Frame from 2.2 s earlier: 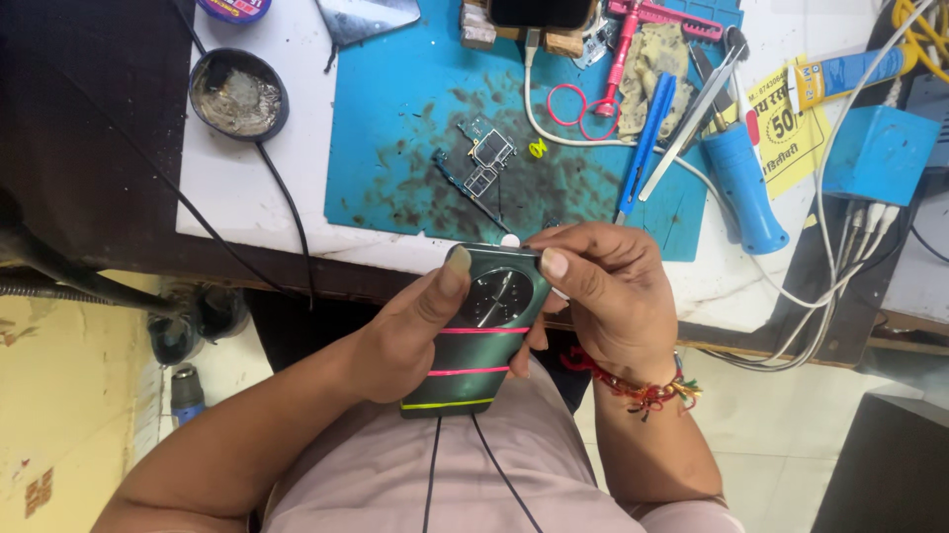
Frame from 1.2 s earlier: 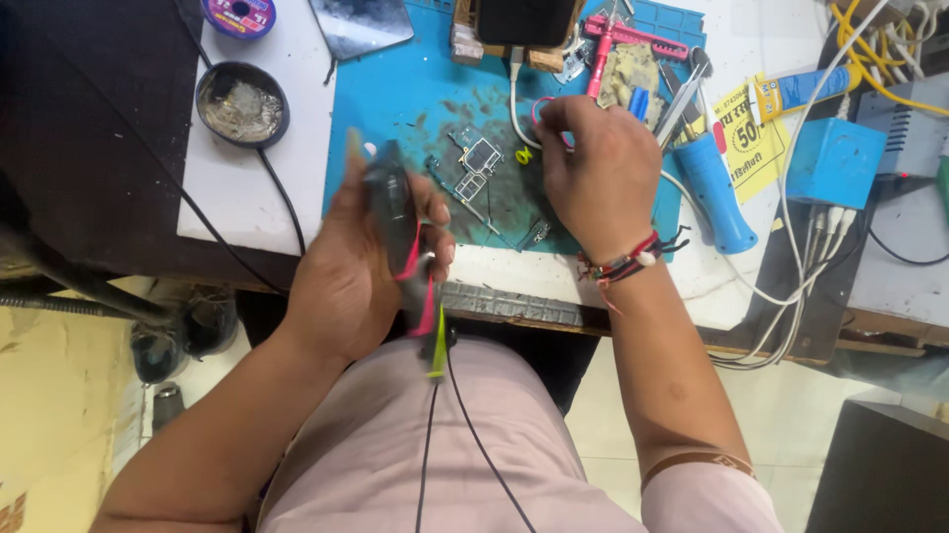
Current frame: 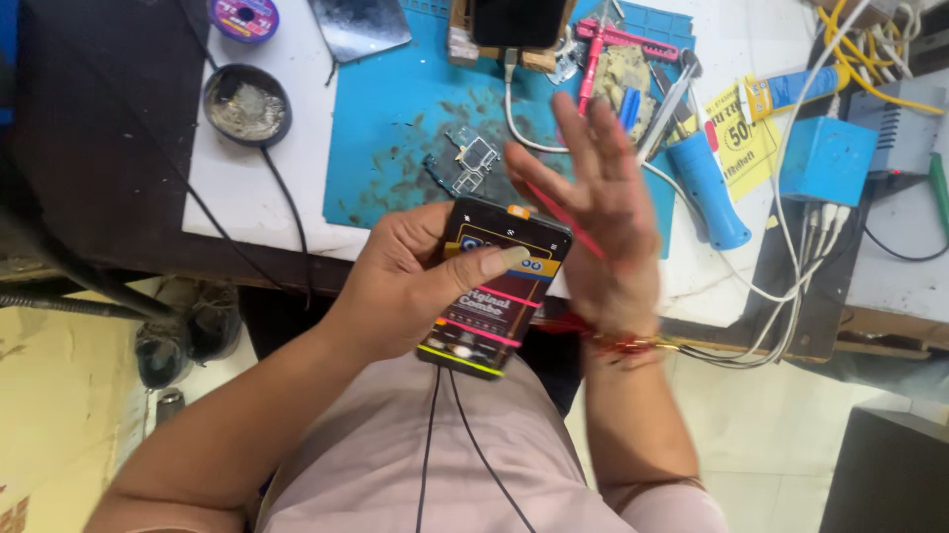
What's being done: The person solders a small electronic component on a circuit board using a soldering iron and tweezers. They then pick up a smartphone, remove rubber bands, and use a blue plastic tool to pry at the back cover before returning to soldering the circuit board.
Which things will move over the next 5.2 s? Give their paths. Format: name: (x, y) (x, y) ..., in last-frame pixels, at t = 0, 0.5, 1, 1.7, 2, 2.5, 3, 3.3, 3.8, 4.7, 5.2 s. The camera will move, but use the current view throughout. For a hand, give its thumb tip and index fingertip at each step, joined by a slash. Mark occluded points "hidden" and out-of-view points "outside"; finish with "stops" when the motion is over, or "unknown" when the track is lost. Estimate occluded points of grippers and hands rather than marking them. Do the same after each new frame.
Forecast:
green smartphone: (494, 289) (378, 234) (496, 347) (459, 241) (458, 315) (440, 247) (457, 286) (495, 291) (493, 260) (438, 128) (490, 80)
pink rubber band: (560, 215) (505, 211) (494, 271) (543, 184) (512, 274) (444, 170) (469, 237) (508, 234) (504, 212) hidden hidden
pink rubber band: (579, 112) (579, 112) (579, 112) (579, 112) (579, 112) (584, 116) (536, 204) (650, 202) (537, 233) (491, 255) (630, 260)
left hand: (507, 257)/(528, 236) (399, 187)/(422, 172) (470, 357)/(479, 341) (458, 175)/(471, 159) (480, 303)/(475, 288) (444, 184)/(460, 172) (454, 242)/(470, 232) (490, 239)/(504, 216) (479, 202)/(491, 170) (481, 230)/outside (523, 233)/outside
right hand: (621, 235)/(597, 97) (572, 359)/(559, 312) (480, 195)/(442, 161) (645, 226)/(642, 253) (516, 276)/(496, 228) (590, 102)/(600, 98) (579, 183)/(582, 176) (656, 196)/(700, 117) (498, 242)/(501, 209) (504, 304)/(506, 303) (757, 350)/(626, 199)

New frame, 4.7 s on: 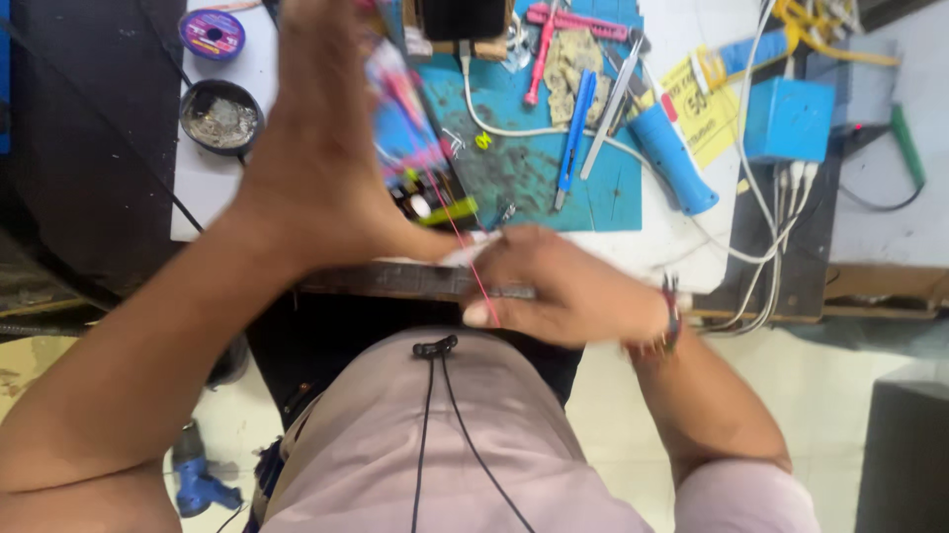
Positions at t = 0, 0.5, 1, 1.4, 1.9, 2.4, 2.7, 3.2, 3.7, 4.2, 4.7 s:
green smartphone: (412, 141) (453, 94) (476, 273) (481, 305) (399, 238) (428, 269) (458, 265) (462, 246) (391, 68) (481, 256) (798, 212)
pink rubber band: hidden hidden (434, 179) (422, 247) (410, 322) (416, 356) (439, 352) (456, 322) (451, 135) (448, 337) hidden
pink rubber band: (466, 252) (583, 242) (485, 286) (435, 254) (375, 217) (403, 235) (433, 220) (439, 227) (356, 100) (460, 226) hidden
yellow rubber band: (482, 141) (482, 141) (482, 141) (482, 141) (489, 180) (495, 214) (555, 203) (508, 245) (513, 259) (506, 238) hidden
left hand: (462, 234)/outside (498, 232)/outside (462, 357)/(507, 178) (491, 349)/(490, 214) (403, 228)/(412, 217) (419, 266)/(433, 253) (448, 261)/(464, 240) (464, 244)/(469, 187) (349, 52)/(365, 22) (477, 261)/(493, 209) (467, 260)/(460, 184)
right hand: (488, 303)/(492, 304) (725, 328)/(595, 196) (519, 209)/(505, 191) (495, 311)/(493, 300) (500, 166)/(504, 162) (519, 211)/(502, 222) (599, 209)/(578, 189) (484, 332)/(467, 259) (576, 256)/(575, 213) (522, 230)/(517, 178) (708, 254)/(721, 249)

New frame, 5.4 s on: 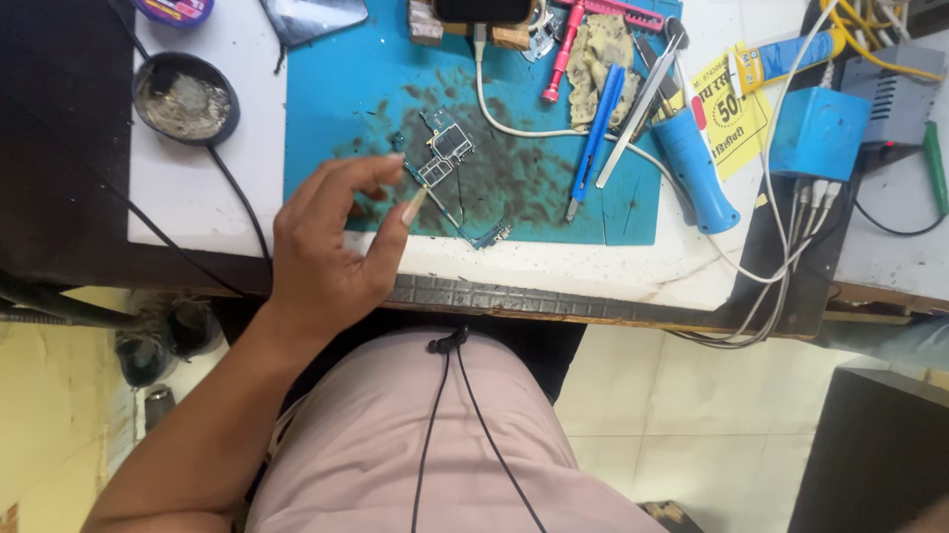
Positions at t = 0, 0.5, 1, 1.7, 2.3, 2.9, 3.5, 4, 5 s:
soldering iron: hidden hidden hidden (556, 207) (544, 243) (541, 236) (541, 234) (542, 235) (551, 232)
left hand: (410, 203)/(400, 161) (425, 211)/(423, 173) outside (531, 395)/(574, 341) (450, 203)/(443, 180) (452, 201)/(447, 186) (452, 202)/(448, 187) (454, 203)/(446, 189) (455, 206)/(450, 179)
right hand: (821, 209)/(844, 203) (570, 174)/(582, 171) (573, 221)/(582, 220) (542, 219)/(566, 201) (519, 225)/(535, 217) (516, 222)/(533, 216) (516, 222)/(533, 216) (519, 221)/(535, 215) (527, 217)/(538, 206)

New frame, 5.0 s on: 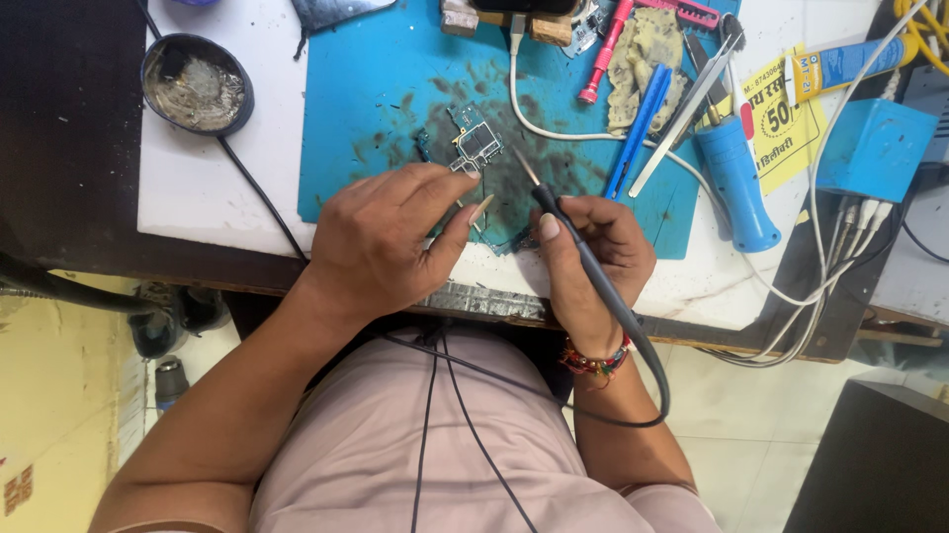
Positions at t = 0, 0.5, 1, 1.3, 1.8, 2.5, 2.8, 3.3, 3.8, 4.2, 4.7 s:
left hand: (473, 211)/(469, 182) (474, 214)/(474, 185) (473, 216)/(473, 189) (474, 216)/(474, 189) (475, 216)/(473, 192) (476, 215)/(473, 190) (476, 216)/(473, 189) (475, 215)/(471, 191) (467, 208)/(469, 168) (453, 204)/(465, 165) (423, 203)/(444, 120)
right hand: (549, 223)/(562, 212) (529, 225)/(548, 217) stops

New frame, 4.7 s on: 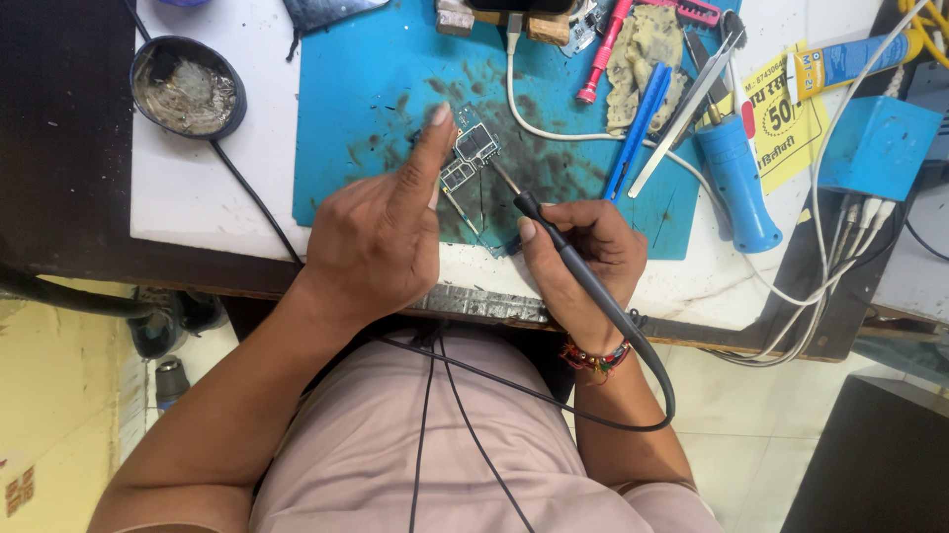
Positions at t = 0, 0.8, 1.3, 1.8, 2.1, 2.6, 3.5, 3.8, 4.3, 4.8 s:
phone circuit board: (467, 155) (472, 148) (473, 147) (491, 158) (479, 154) stops
soldering iron: (559, 243) (558, 242) (561, 240) (585, 237) (569, 259) (557, 261) (558, 260) (564, 261) (609, 63) hidden
left hand: (420, 201)/(440, 117) (467, 209)/(470, 150) (465, 209)/(470, 158) (449, 198)/(491, 130) (452, 198)/(461, 158) (460, 213)/(465, 178) (460, 211)/(465, 177) (459, 212)/(466, 180) (475, 20)/outside (473, 33)/outside
right hand: (529, 223)/(548, 214) (529, 221)/(546, 213) (532, 219)/(549, 213) (562, 219)/(576, 205) (535, 228)/(555, 225) (522, 232)/(544, 231) (523, 232)/(542, 231) (539, 232)/(556, 226) outside unknown

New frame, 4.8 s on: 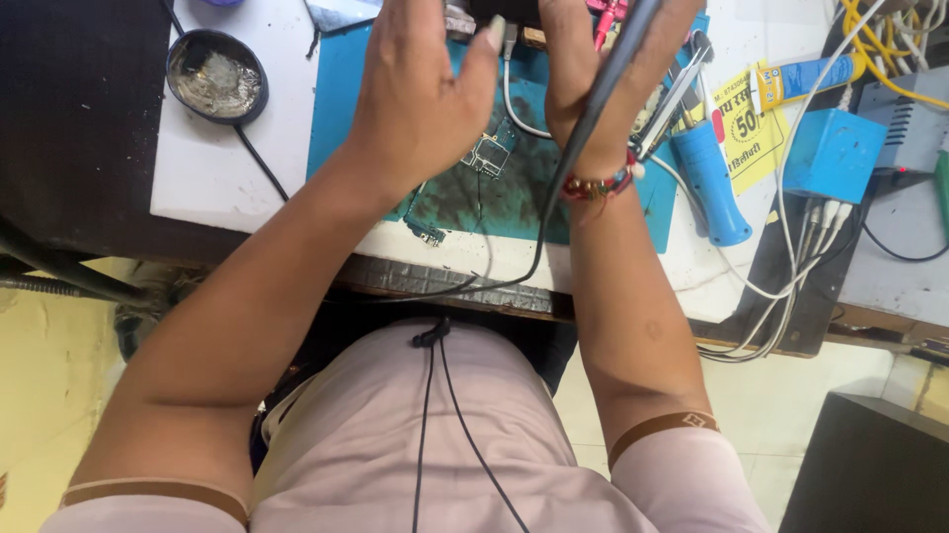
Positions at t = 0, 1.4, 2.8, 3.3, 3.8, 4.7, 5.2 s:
soldering iron: hidden (633, 208) (583, 224) (580, 226) (581, 233) (540, 261) (539, 261)
round flux tin: (216, 77) (370, 110) stops
metal tweezers: (669, 107) (659, 98) (259, 104) (264, 105) (272, 130) (419, 165) (419, 163)
left hand: (482, 38)/outside (384, 160)/(319, 76) (350, 108)/(338, 92) (352, 104)/(339, 90) (365, 120)/(355, 112) (473, 168)/(459, 157) (470, 166)/(459, 156)

